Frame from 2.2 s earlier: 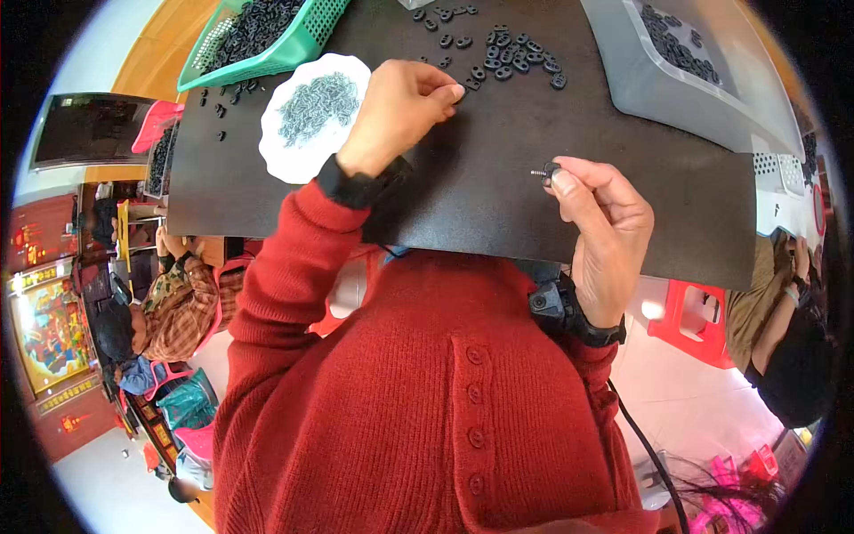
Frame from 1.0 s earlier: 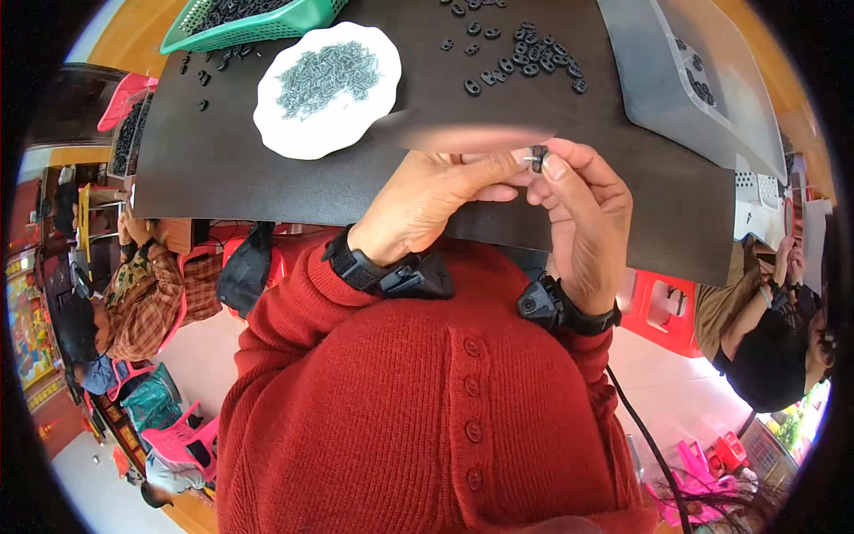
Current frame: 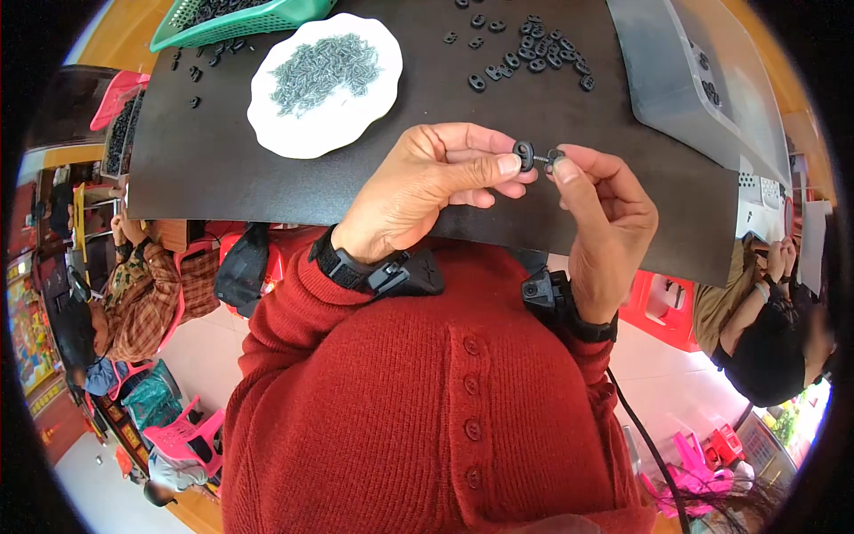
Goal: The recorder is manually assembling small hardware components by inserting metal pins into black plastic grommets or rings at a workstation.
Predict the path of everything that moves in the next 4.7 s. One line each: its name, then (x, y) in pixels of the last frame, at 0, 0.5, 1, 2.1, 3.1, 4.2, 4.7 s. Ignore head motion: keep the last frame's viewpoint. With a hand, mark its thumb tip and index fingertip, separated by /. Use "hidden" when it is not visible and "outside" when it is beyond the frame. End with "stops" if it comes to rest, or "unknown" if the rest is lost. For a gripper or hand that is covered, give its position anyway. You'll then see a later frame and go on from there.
black plastic plunger with metal spring: (552, 160) (522, 176) (496, 213) (453, 224) (450, 249) (404, 252) (429, 215)
black oval cord-lock shell: (523, 155) (509, 170) (488, 201) (447, 214) (444, 240) (399, 248) (427, 213)
left hand: (503, 174)/(511, 167) (487, 185)/(501, 176) (472, 216)/(484, 206) (426, 230)/(441, 221) (427, 256)/(440, 244) (387, 255)/(397, 252) (411, 224)/(423, 224)
right hand: (563, 181)/(563, 165) (526, 197)/(530, 160) (484, 240)/(479, 183) (449, 251)/(454, 208) (444, 274)/(447, 232) (395, 272)/(397, 239) (422, 238)/(429, 207)

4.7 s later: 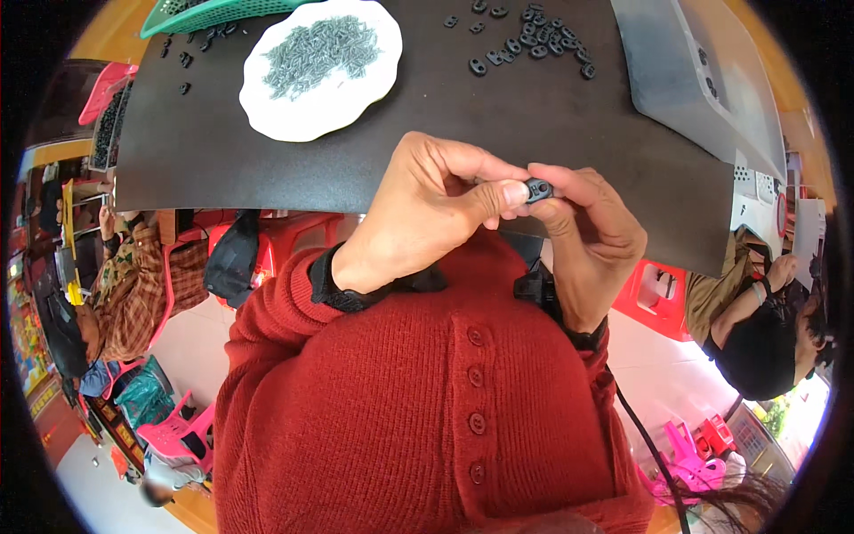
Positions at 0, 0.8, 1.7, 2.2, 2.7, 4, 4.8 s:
black plastic plunger with metal spring: (539, 192) (717, 153) hidden hidden hidden hidden hidden
black oval cord-lock shell: (536, 190) (717, 149) hidden hidden hidden hidden hidden
black plastic plunger: (494, 57) (494, 57) (494, 57) (503, 69) (500, 131) (510, 160) (493, 152)
left hand: (521, 201)/(528, 203) (682, 174)/(677, 156) (385, 93)/(407, 92) (351, 103)/(370, 97) (389, 91)/(418, 111) (400, 128)/(428, 148) (380, 151)/(393, 155)
right hand: (527, 218)/(539, 183) (715, 187)/(722, 157) (471, 33)/(474, 25) (451, 32)/(448, 25) (442, 82)/(440, 76) (445, 162)/(444, 120) (399, 144)/(407, 147)

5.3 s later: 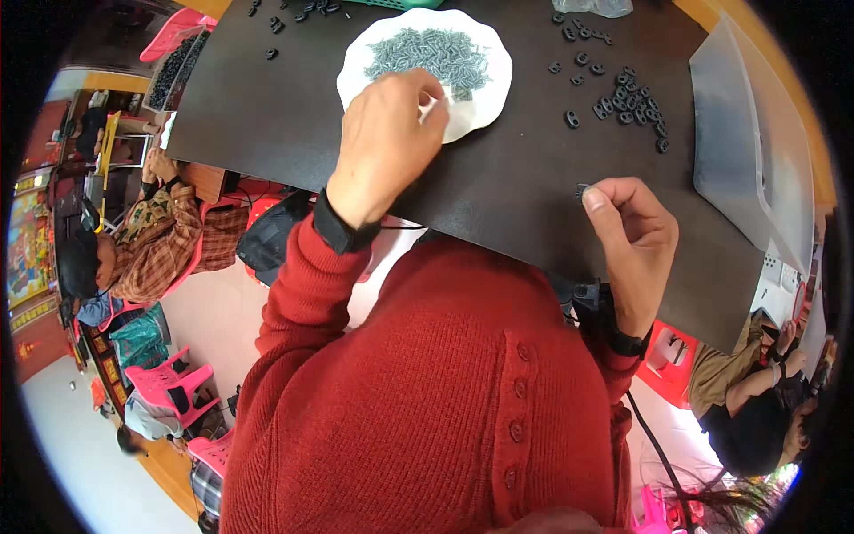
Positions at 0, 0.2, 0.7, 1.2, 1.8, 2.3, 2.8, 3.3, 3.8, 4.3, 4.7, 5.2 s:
black plastic plunger: (583, 191) (600, 202) (648, 209) (644, 214) (646, 220) (641, 214) (650, 214) (543, 163) (517, 179) (515, 193) (549, 236) (565, 267)
small metal spring: hidden hidden hidden (632, 217) (637, 216) (635, 213) (644, 212) (535, 161) (510, 178) (508, 190) (543, 234) (557, 262)
left hand: (433, 119)/(427, 110) (448, 114)/(442, 109) (511, 110)/(500, 106) (626, 220)/(628, 213) (621, 218)/(626, 208) (619, 225)/(624, 214) (632, 224)/(636, 211) (526, 178)/(531, 162) (494, 181)/(505, 172) (497, 198)/(503, 184) (530, 245)/(536, 236) (461, 207)/(461, 194)
right hand: (589, 210)/(591, 215) (606, 221)/(607, 225) (649, 225)/(645, 228) (646, 226)/(642, 226) (648, 232)/(642, 238) (642, 227)/(639, 230) (650, 225)/(647, 226) (547, 175)/(547, 177) (522, 191)/(523, 190) (513, 208)/(515, 203) (546, 248)/(545, 244) (560, 278)/(562, 276)

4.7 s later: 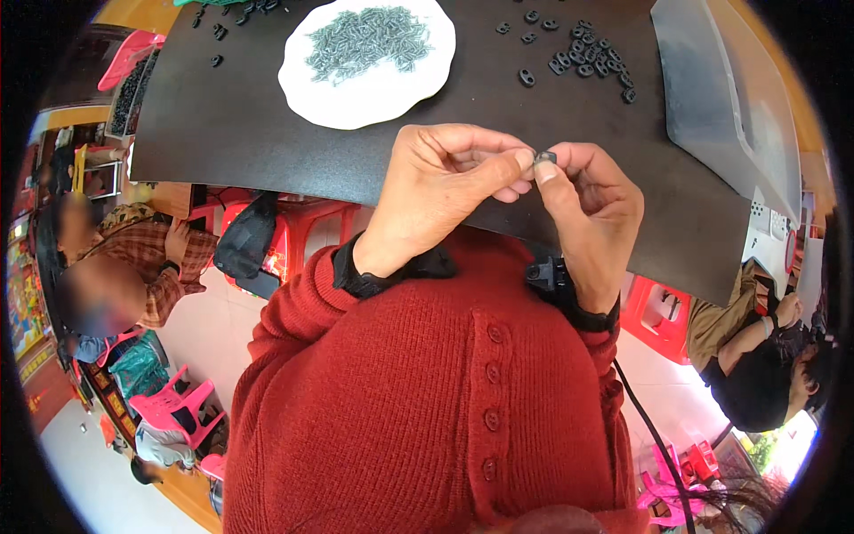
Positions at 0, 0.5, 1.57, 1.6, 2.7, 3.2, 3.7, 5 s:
black plastic plunger: (546, 158) (578, 202) (786, 226) (787, 223) (815, 236) (810, 233) (810, 248) (802, 235)
small metal spring: (535, 158) (563, 196) hidden hidden hidden hidden hidden (766, 157)
left hand: (518, 174)/(524, 163) (398, 139)/(397, 123) (776, 240)/(771, 228) (773, 230)/(768, 220) (815, 237)/(810, 233) (775, 189)/(762, 179) (725, 181)/(715, 139) (760, 170)/(753, 167)
right hand: (543, 180)/(540, 175) (573, 226)/(574, 223) (782, 252)/(777, 243) (782, 247)/(777, 238) (816, 251)/(809, 239) (809, 250)/(804, 239) (812, 263)/(807, 256) (803, 250)/(798, 243)

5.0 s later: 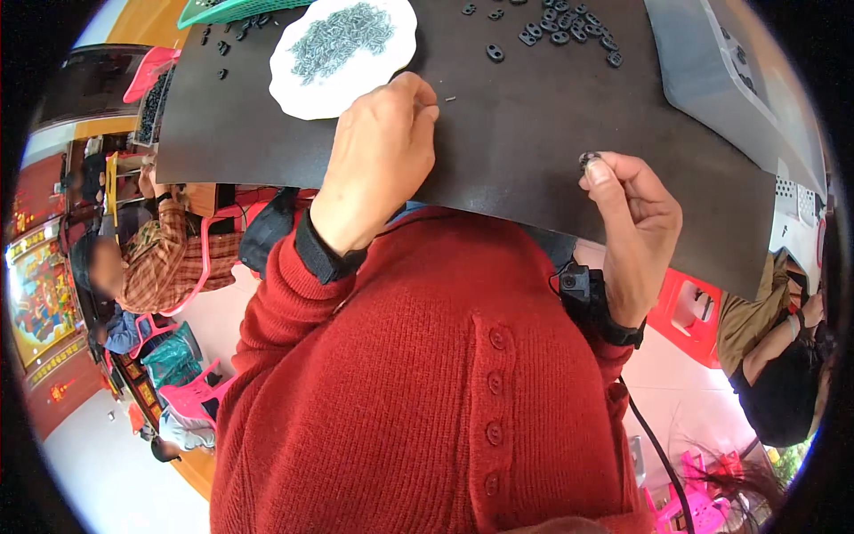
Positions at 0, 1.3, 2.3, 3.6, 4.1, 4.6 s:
black plastic plunger: (588, 160) (559, 154) (552, 182) (560, 169) (576, 163) (583, 157)
small metal spring: (450, 99) (535, 152) hidden hidden (565, 158) (571, 154)
black oval cord-lock shell: (495, 52) (495, 52) (495, 52) (495, 52) (495, 52) (505, 75)
left hand: (425, 120)/(419, 122) (529, 162)/(542, 141) (536, 187)/(550, 162) (541, 183)/(544, 183) (542, 175)/(545, 182) (476, 83)/(465, 69)
right hand: (591, 180)/(587, 175) (565, 175)/(556, 177) (562, 196)/(559, 202) (568, 189)/(560, 197) (582, 179)/(571, 187) (592, 175)/(579, 181)

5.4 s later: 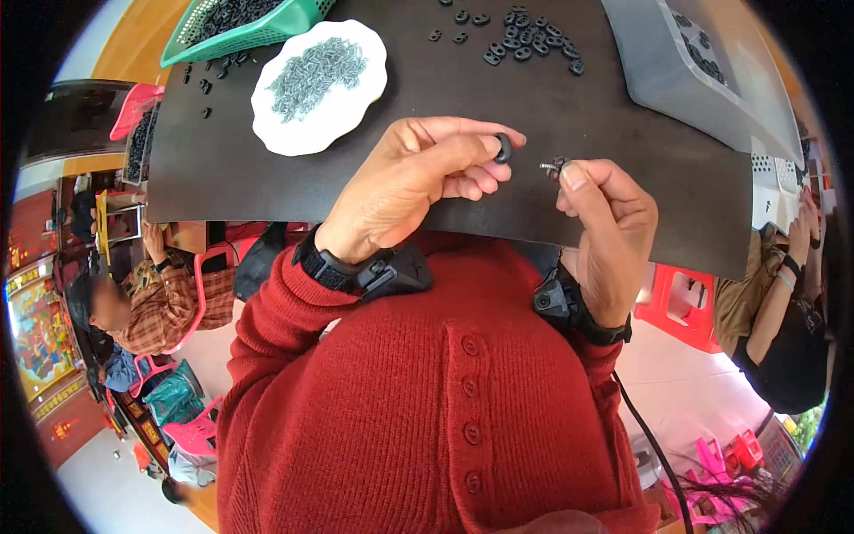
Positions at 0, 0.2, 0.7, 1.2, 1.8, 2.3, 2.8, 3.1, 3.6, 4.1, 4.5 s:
black plastic plunger: (559, 167) (562, 167) (578, 162) (556, 157) (544, 158) (535, 148) (535, 149) (539, 151) (571, 176) stops
small metal spring: (546, 166) (550, 167) (569, 159) (546, 154) (530, 156) (522, 146) (522, 147) (525, 149) (558, 172) stops
black oval cord-lock shell: (502, 147) (512, 147) (550, 182) (518, 154) (504, 148) (494, 138) (498, 136) (499, 140) (541, 166) stops
left hand: (482, 153)/(507, 155) (495, 152)/(517, 151) (536, 199)/(546, 198) (494, 175)/(514, 180) (480, 165)/(506, 170) (474, 160)/(496, 161) (476, 158)/(499, 162) (474, 161)/(497, 169) (515, 182)/(535, 191) stops
right hand: (566, 185)/(554, 192) (570, 186)/(559, 190) (584, 180)/(565, 175) (569, 173)/(553, 183) (555, 177)/(546, 191) (544, 168)/(536, 180) (542, 168)/(536, 182) (544, 173)/(540, 185) (579, 195)/(569, 206) (586, 197)/(575, 208) (573, 200)/(571, 211)

